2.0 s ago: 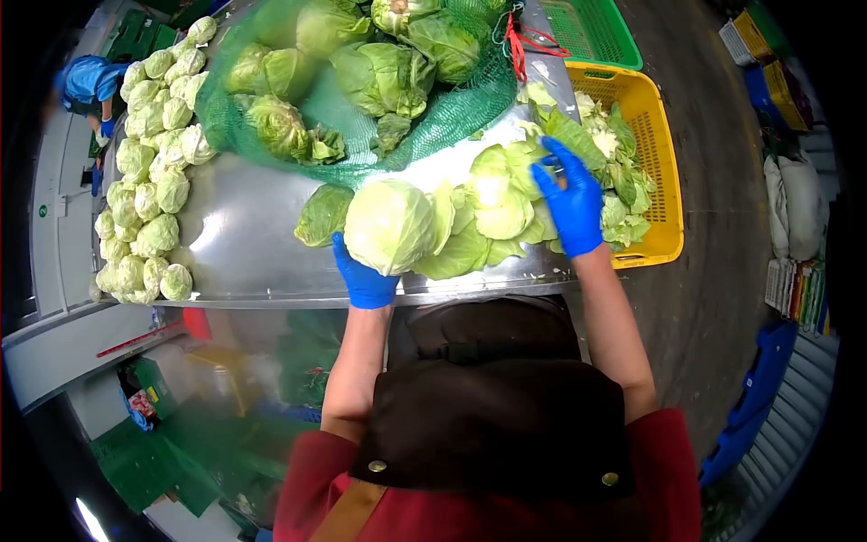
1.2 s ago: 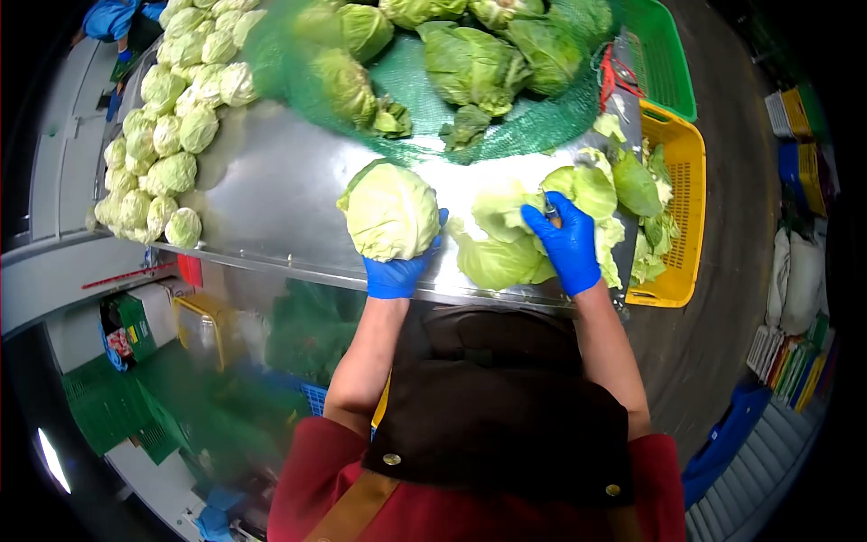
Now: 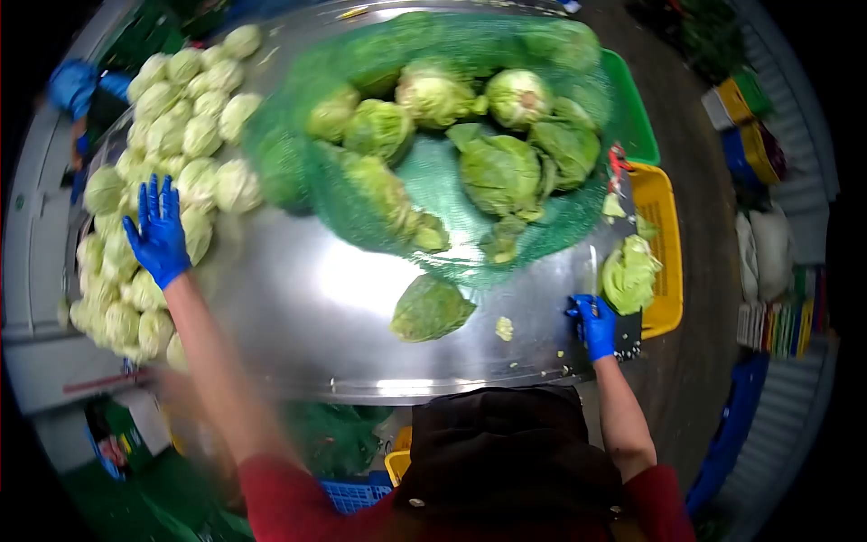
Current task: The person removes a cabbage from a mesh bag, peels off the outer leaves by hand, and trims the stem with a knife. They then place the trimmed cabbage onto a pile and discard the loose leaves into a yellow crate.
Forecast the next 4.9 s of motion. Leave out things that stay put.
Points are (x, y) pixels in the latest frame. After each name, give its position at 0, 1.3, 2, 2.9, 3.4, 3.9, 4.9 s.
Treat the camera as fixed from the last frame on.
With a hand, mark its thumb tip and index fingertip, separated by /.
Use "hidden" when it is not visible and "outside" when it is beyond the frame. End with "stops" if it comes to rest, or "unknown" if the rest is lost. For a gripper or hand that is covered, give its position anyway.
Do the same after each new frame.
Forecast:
pale green cabbage: (187, 234) (161, 288) stops
round leafy cabbage: (504, 173) (504, 213) (495, 225) (549, 331) (567, 339) (563, 343) (549, 325)
small trimming knife: (593, 287) (596, 251) (556, 194) (657, 301) (614, 281) (587, 300) (614, 331)
left hand: (127, 214)/(145, 183) (522, 237)/(486, 212) (513, 265)/(477, 230) (576, 355)/(555, 300) (593, 380)/(605, 337) (592, 383)/(608, 346) (578, 347)/(532, 295)
right hand: (580, 300)/(575, 300) (588, 273)/(582, 268) (546, 211)/(544, 199) (647, 308)/(645, 304) (611, 307)/(601, 264) (584, 320)/(573, 307) (610, 336)/(607, 328)

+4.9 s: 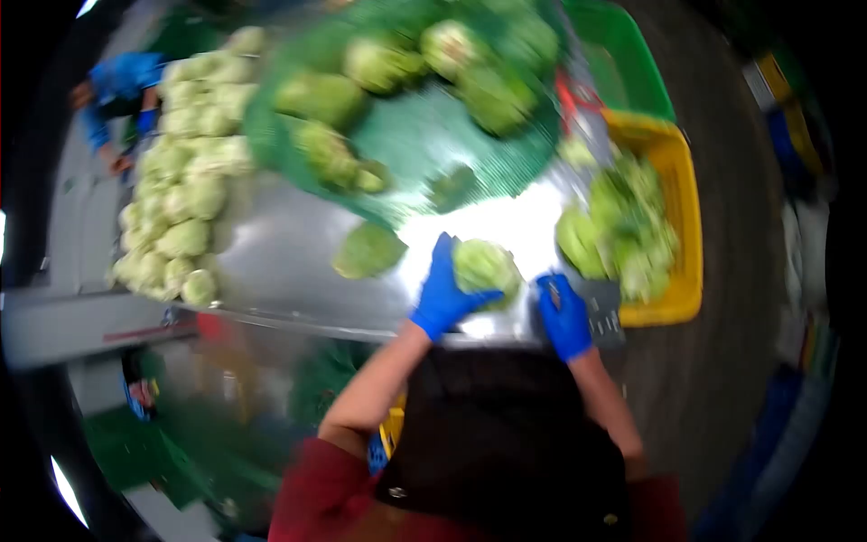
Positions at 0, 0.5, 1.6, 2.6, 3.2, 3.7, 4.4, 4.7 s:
round leafy cabbage: (482, 274) (487, 265) (501, 269) (530, 256) (548, 253) (547, 263) (531, 264) (526, 259)
small trimming knife: (553, 287) (521, 284) (580, 245) (562, 227) (552, 242) (562, 204) (553, 228) (596, 204)
left hand: (497, 296)/(447, 234) (497, 289)/(457, 228) (496, 282)/(474, 239) (540, 286)/(498, 229) (558, 284)/(523, 212) (547, 296)/(519, 225) (522, 271)/(486, 228) (542, 281)/(499, 215)
right hand: (546, 292)/(545, 282) (521, 297)/(525, 284) (566, 255)/(571, 250) (549, 248)/(561, 233) (565, 264)/(575, 232) (564, 222)/(578, 219) (546, 238)/(554, 232) (595, 224)/(609, 205)

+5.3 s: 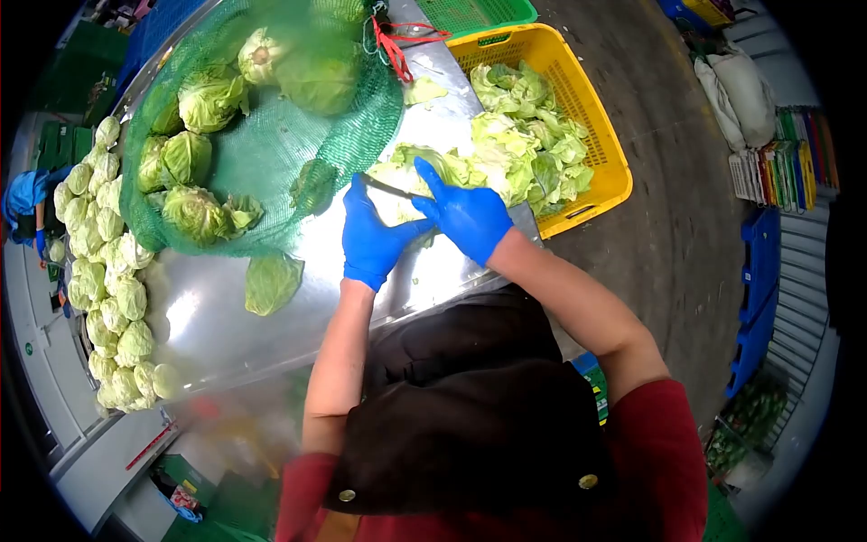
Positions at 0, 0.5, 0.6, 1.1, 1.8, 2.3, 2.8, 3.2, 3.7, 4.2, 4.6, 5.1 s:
round leafy cabbage: (393, 203) (401, 206) (423, 213) (382, 242) (377, 250) (408, 256) (405, 232) (409, 231) (399, 265) (372, 269) (353, 277) (339, 279)
small trimming knife: (398, 192) (394, 202) (393, 204) (388, 215) (404, 200) (445, 165) (416, 211) (430, 195) (443, 179) (428, 250) (426, 226) (422, 183)
bunch of loose cabbage leaves: (467, 168) (467, 168) (467, 168) (467, 168) (433, 178) (470, 126) hidden hidden hidden hidden hidden hidden
bunch of pale cabbage leaves: hidden hidden hidden hidden hidden hidden hidden hidden (410, 195) (400, 220) (386, 214) (467, 152)
left hand: (430, 222)/(361, 175) (430, 223)/(357, 184) (451, 248)/(384, 194) (416, 269)/(346, 232) (393, 285)/(333, 246) (402, 288)/(375, 225) (442, 251)/(369, 207) (437, 244)/(371, 206) (421, 298)/(361, 251) (403, 288)/(330, 266) (318, 294)/(333, 266) (338, 299)/(371, 258)
right hand: (423, 210)/(421, 168) (413, 174)/(416, 173) (425, 150)/(428, 144) (392, 244)/(412, 220) (401, 215)/(401, 196) (425, 188)/(435, 131) (430, 232)/(443, 185) (419, 206)/(431, 207) (435, 191)/(446, 182) (425, 274)/(422, 247) (386, 235)/(417, 181) (403, 220)/(393, 158)

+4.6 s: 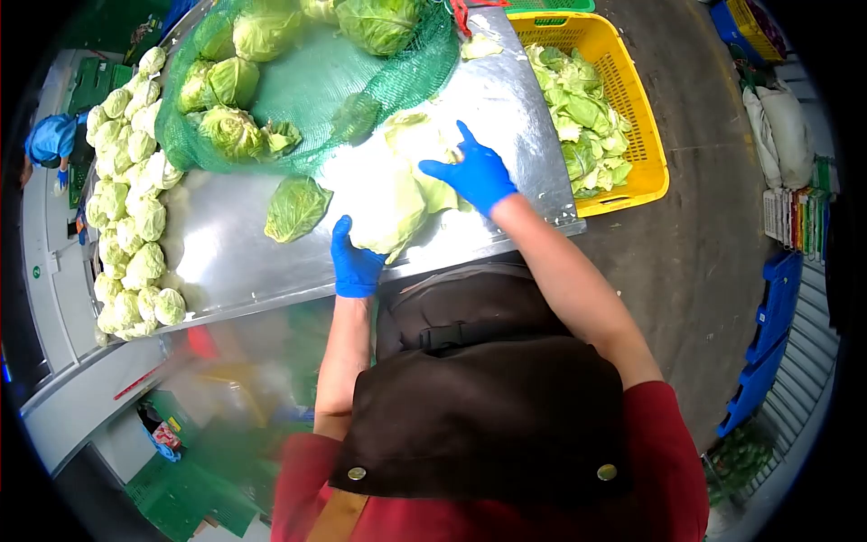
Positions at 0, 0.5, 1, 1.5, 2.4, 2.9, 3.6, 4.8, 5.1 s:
round leafy cabbage: (381, 213) (369, 204) (319, 228) (240, 281) (106, 253) (106, 253) hidden hidden hidden
cabbage with ragged leaves: (232, 133) (232, 133) (232, 133) (232, 133) (232, 133) (232, 133) (251, 124) (380, 133) (404, 170)
small trimming knife: (466, 160) (471, 108) (367, 164) (424, 145) (509, 125) (499, 135) (505, 125) (431, 124) (468, 166)
bunch of pale cabbage leaves: (425, 156) (515, 99) (504, 101) (504, 101) (504, 101) (504, 101) hidden hidden hidden
left hand: (344, 217)/(363, 196) (365, 213)/(406, 183) (342, 221)/(317, 199) (217, 289)/(225, 265) (92, 280)/(100, 263) (126, 200)/(137, 184) (246, 142)/(221, 127) (353, 172)/(347, 156) (395, 195)/(357, 155)
right hand: (424, 168)/(462, 125) (447, 136)/(445, 84) (368, 189)/(370, 185) (419, 193)/(418, 194) (502, 148)/(498, 150) (499, 142)/(492, 150) (489, 147)/(481, 155) (397, 136)/(420, 99) (449, 186)/(451, 193)

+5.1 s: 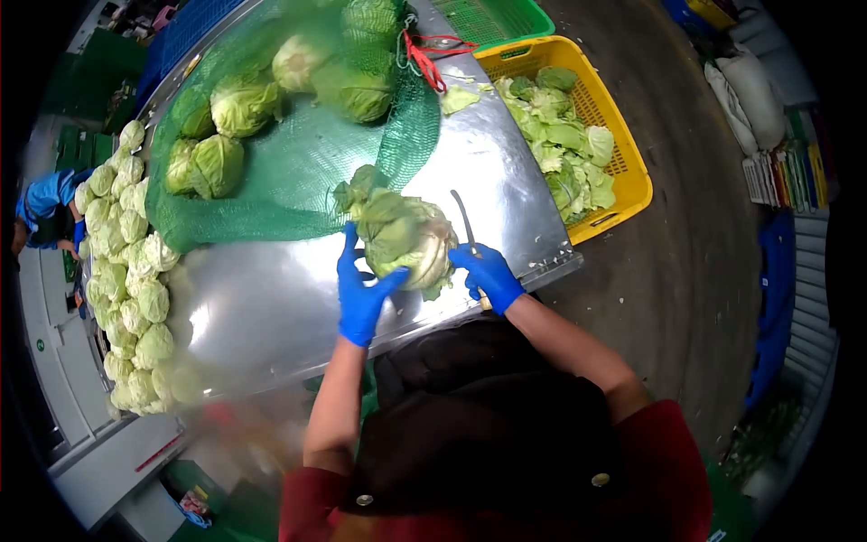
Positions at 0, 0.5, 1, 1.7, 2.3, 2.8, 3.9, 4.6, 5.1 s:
cabbage with ragged leaves: (405, 240) (423, 210) (423, 212) (409, 239) (415, 262) (436, 248) (433, 221) (441, 243) (437, 230)
small trimming knife: (466, 228) (479, 228) (470, 219) (459, 231) (471, 208) (481, 188) (431, 206) (443, 206) (461, 178)
bunch of outer cabbage leaves: hidden hidden hidden (385, 186) (541, 139) (551, 145) stops
light green cabbage leaf: hidden hidden hidden hidden hidden (468, 204) (537, 196) stops
left hand: (403, 270)/(359, 233) (431, 196)/(387, 177) (432, 197)/(383, 178) (417, 256)/(375, 221) (405, 280)/(379, 231) (437, 261)/(412, 208) (467, 235)/(392, 192) (444, 281)/(403, 198) (458, 256)/(392, 208)
right hand: (451, 251)/(453, 256) (478, 236)/(479, 231) (473, 232)/(481, 228) (463, 244)/(455, 209) (523, 193)/(532, 164) (472, 195)/(474, 179) (458, 227)/(463, 188) (444, 227)/(442, 179) (447, 184)/(461, 182)

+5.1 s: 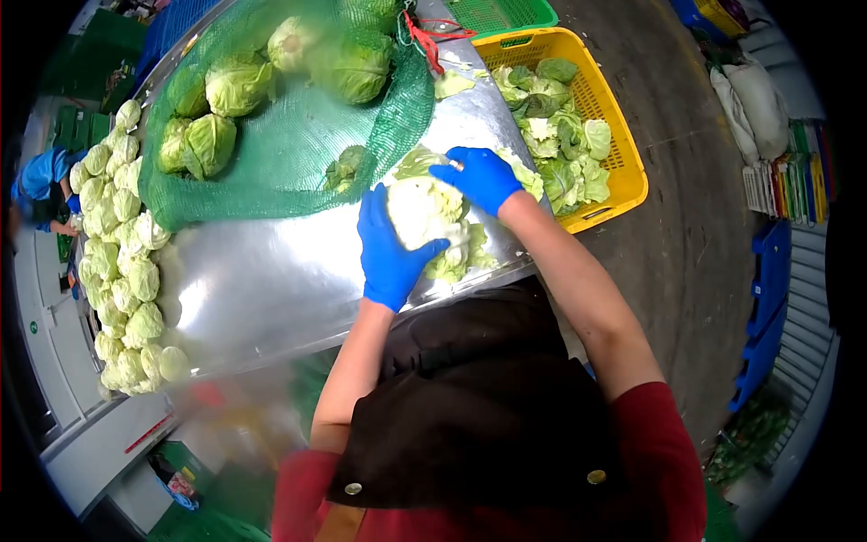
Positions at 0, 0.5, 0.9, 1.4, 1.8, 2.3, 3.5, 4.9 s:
cabbage with ragged leaves: (424, 214) (409, 216) (423, 210) (416, 223) (413, 209) (423, 195) (411, 227) (410, 252)
small trimming knife: (450, 163) (417, 184) (448, 164) (425, 187) (445, 174) (422, 176) (492, 147) (454, 150)
left hand: (443, 240)/(378, 189) (428, 240)/(372, 195) (437, 230)/(373, 180) (426, 250)/(371, 186) (439, 229)/(373, 185) (459, 211)/(396, 164) (425, 260)/(370, 203) (422, 279)/(371, 225)
right hand: (435, 168)/(450, 166) (427, 211)/(430, 173) (435, 169)/(446, 163) (413, 212)/(410, 172) (422, 183)/(441, 164) (443, 194)/(450, 163) (488, 175)/(504, 159) (467, 177)/(468, 135)

